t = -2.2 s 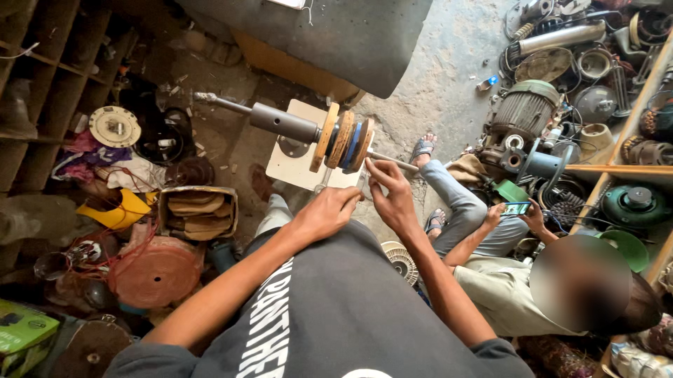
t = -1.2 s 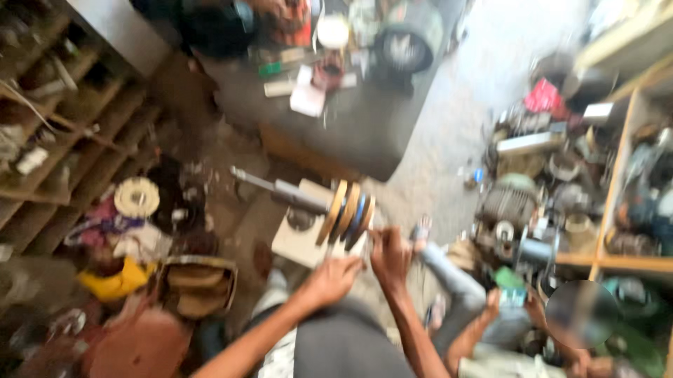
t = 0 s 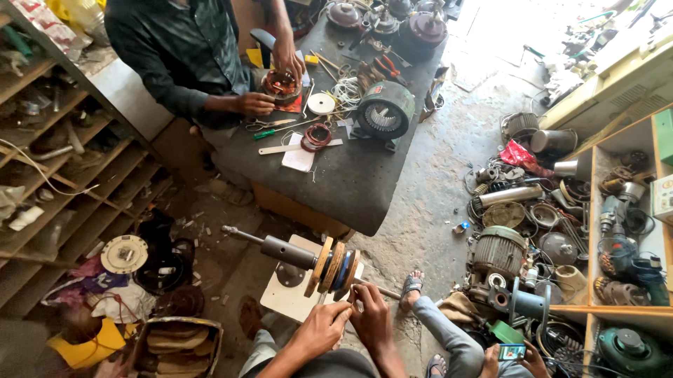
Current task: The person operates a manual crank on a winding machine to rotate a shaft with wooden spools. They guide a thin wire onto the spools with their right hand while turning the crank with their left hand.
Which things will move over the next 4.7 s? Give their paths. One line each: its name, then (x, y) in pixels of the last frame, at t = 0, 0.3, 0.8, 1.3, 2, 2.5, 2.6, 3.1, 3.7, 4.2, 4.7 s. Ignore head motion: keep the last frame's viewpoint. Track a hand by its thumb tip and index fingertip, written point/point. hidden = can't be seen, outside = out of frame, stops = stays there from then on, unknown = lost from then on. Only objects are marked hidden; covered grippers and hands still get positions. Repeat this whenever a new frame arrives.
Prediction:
metal crank handle: (228, 229) (228, 229) (228, 229) (228, 229) (242, 194) (263, 191) (266, 193) (247, 205) (187, 246) (219, 231) (220, 242)
wooden spools on shaft: (333, 269) (333, 269) (333, 269) (343, 250) (348, 251) (357, 244) (359, 244) (349, 251) (316, 285) (329, 284) (341, 270)
thin wire: (351, 299) (351, 300) (349, 302) (358, 275) (360, 280) (344, 277) (348, 272) (340, 291) (329, 305) stops
left hand: (350, 312)/(351, 315) (349, 311)/(351, 315) (348, 314)/(349, 318) (360, 241)/(356, 237) (353, 270)/(375, 251) (355, 265)/(370, 244) (354, 264)/(368, 244) (346, 266)/(364, 244) (346, 266)/(359, 254) (224, 204)/(248, 218) (210, 251)/(220, 264)
right hand: (351, 296)/(356, 287) (353, 295)/(358, 290) (361, 294)/(357, 286) (370, 294)/(360, 283) (353, 292)/(364, 275) (336, 285)/(343, 270) (339, 289)/(348, 268) (335, 310)/(341, 291) (324, 320)/(328, 306) (329, 321)/(331, 309) (326, 322)/(334, 307)

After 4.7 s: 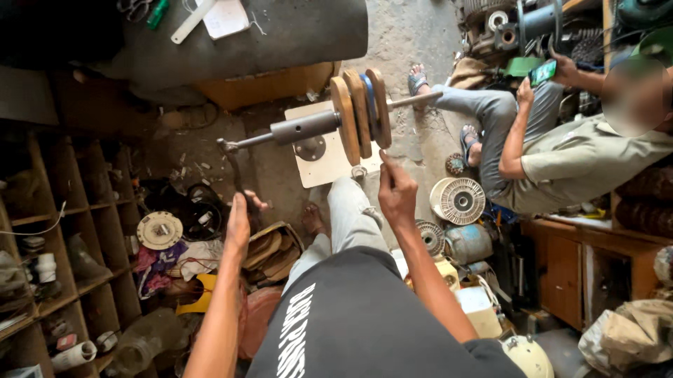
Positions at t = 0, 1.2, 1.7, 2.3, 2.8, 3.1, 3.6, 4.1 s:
metal crank handle: (236, 176) (236, 204) (238, 196) (218, 118) (211, 155) (231, 153) (224, 144) (182, 123)
wooden spools on shaft: (361, 113) (365, 127) (366, 116) (361, 116) (360, 111) (360, 116) (358, 122) (352, 104)
thin wire: (380, 149) (383, 176) (387, 171) (392, 170) (390, 169) (390, 174) (388, 178) (386, 180)
left hand: (235, 190)/(253, 194) (239, 212)/(253, 220) (236, 215)/(251, 216) (198, 100)/(212, 93) (198, 163)/(187, 136) (222, 131)/(215, 121) (200, 138)/(198, 115) (176, 147)/(149, 123)
right hand: (383, 164)/(381, 146) (395, 199)/(389, 182) (396, 193)/(389, 175) (398, 185)/(398, 180) (397, 196)/(396, 190) (397, 200)/(396, 194) (395, 197)/(391, 194) (393, 201)/(389, 199)

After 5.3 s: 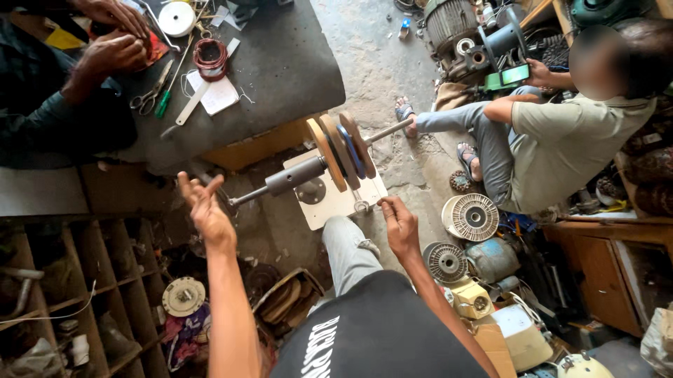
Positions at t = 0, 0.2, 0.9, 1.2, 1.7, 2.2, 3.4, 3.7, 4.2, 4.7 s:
metal crank handle: (205, 173) (226, 203) (230, 227) (206, 168) (188, 171) (194, 183) (205, 172) (236, 204) (226, 196) (225, 191)
wooden spools on shaft: (342, 150) (343, 142) (347, 140) (341, 146) (337, 141) (341, 138) (347, 141) (353, 144) (345, 140) (346, 135)
left hand: (195, 191)/(188, 175) (231, 199)/(230, 187) (220, 222)/(218, 200) (196, 176)/(192, 164) (183, 181)/(176, 164) (196, 204)/(190, 180) (195, 186)/(184, 167) (237, 209)/(237, 195) (229, 201)/(219, 183) (217, 182)/(210, 171)

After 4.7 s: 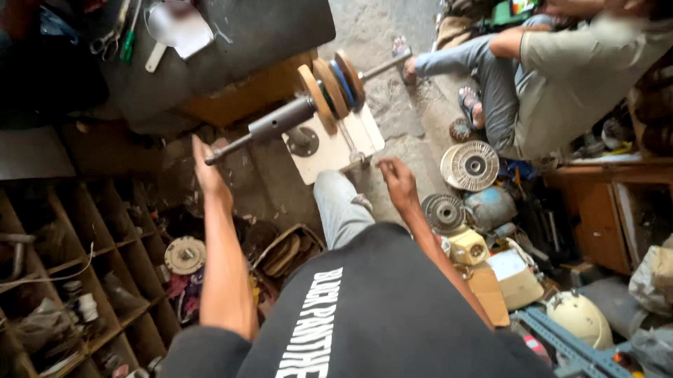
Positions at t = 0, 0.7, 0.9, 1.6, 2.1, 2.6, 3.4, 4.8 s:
metal crank handle: (212, 155) (219, 177) (169, 164) (191, 137) (172, 135) (183, 179) (206, 145) (217, 168)
thin wire: (368, 143) (370, 153) (369, 149) (372, 161) (370, 161) (372, 156) (370, 153) (372, 148)
left hand: (203, 146)/(195, 136) (221, 179)/(213, 166) (172, 173)/(150, 148) (178, 130)/(161, 114) (163, 141)/(136, 130) (183, 186)/(162, 164) (190, 146)/(182, 133) (219, 177)/(210, 159)
right hand: (383, 166)/(378, 166) (378, 176)/(373, 177) (379, 174)/(374, 176) (381, 183)/(376, 183) (383, 190)/(379, 192) (384, 181)/(379, 181) (384, 186)/(378, 187) (380, 171)/(374, 172)

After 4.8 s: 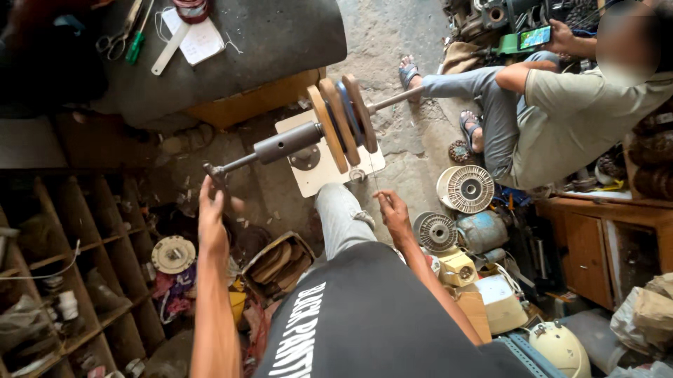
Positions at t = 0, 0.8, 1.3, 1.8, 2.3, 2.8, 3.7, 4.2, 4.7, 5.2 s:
metal crank handle: (219, 186) (179, 140) (177, 174) (198, 200) (218, 211) (231, 189) (187, 137) (175, 156) (184, 186) (205, 202)
wooden spools on shaft: (342, 121) (333, 108) (335, 123) (333, 129) (340, 125) (344, 134) (332, 120) (335, 117) (335, 122) (339, 122)
left hand: (221, 195)/(213, 176) (168, 149)/(142, 133) (182, 192)/(156, 175) (184, 204)/(172, 178) (208, 196)/(211, 182) (231, 196)/(228, 178) (183, 150)/(160, 133) (179, 170)/(173, 149) (185, 189)/(173, 167) (192, 198)/(187, 174)
right hand: (379, 198)/(374, 198) (379, 203)/(374, 203) (379, 199)/(373, 199) (376, 193)/(371, 192) (377, 194)/(371, 192) (375, 186)/(368, 185) (376, 193)/(370, 193) (379, 194)/(373, 194) (379, 191)/(373, 192) (379, 202)/(373, 202)

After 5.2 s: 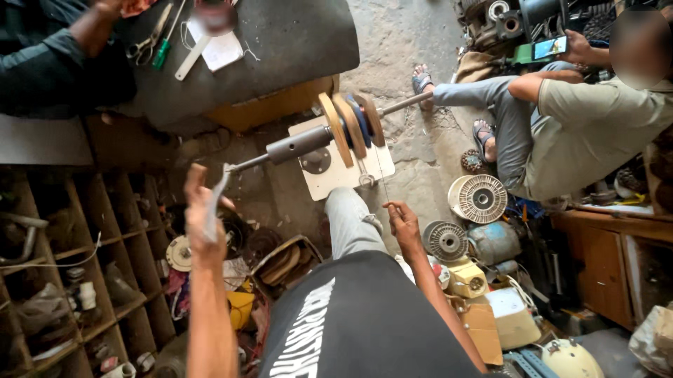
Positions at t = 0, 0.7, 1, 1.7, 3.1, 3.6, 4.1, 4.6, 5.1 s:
metal crank handle: (216, 202) (194, 139) (227, 182) (207, 200) (222, 152) (185, 149) (228, 176) (219, 160) (194, 162)
left hand: (204, 197)/(199, 174) (190, 159)/(174, 145) (226, 181)/(242, 184) (194, 207)/(187, 180) (207, 155)/(215, 140) (182, 174)/(203, 161) (230, 172)/(238, 165) (202, 156)/(215, 143) (184, 174)/(173, 151)
right hand: (389, 207)/(383, 207) (393, 219)/(387, 219) (391, 213)/(385, 213) (390, 206)/(385, 207) (388, 189)/(381, 189) (387, 194)/(380, 194) (385, 190)/(378, 189) stops

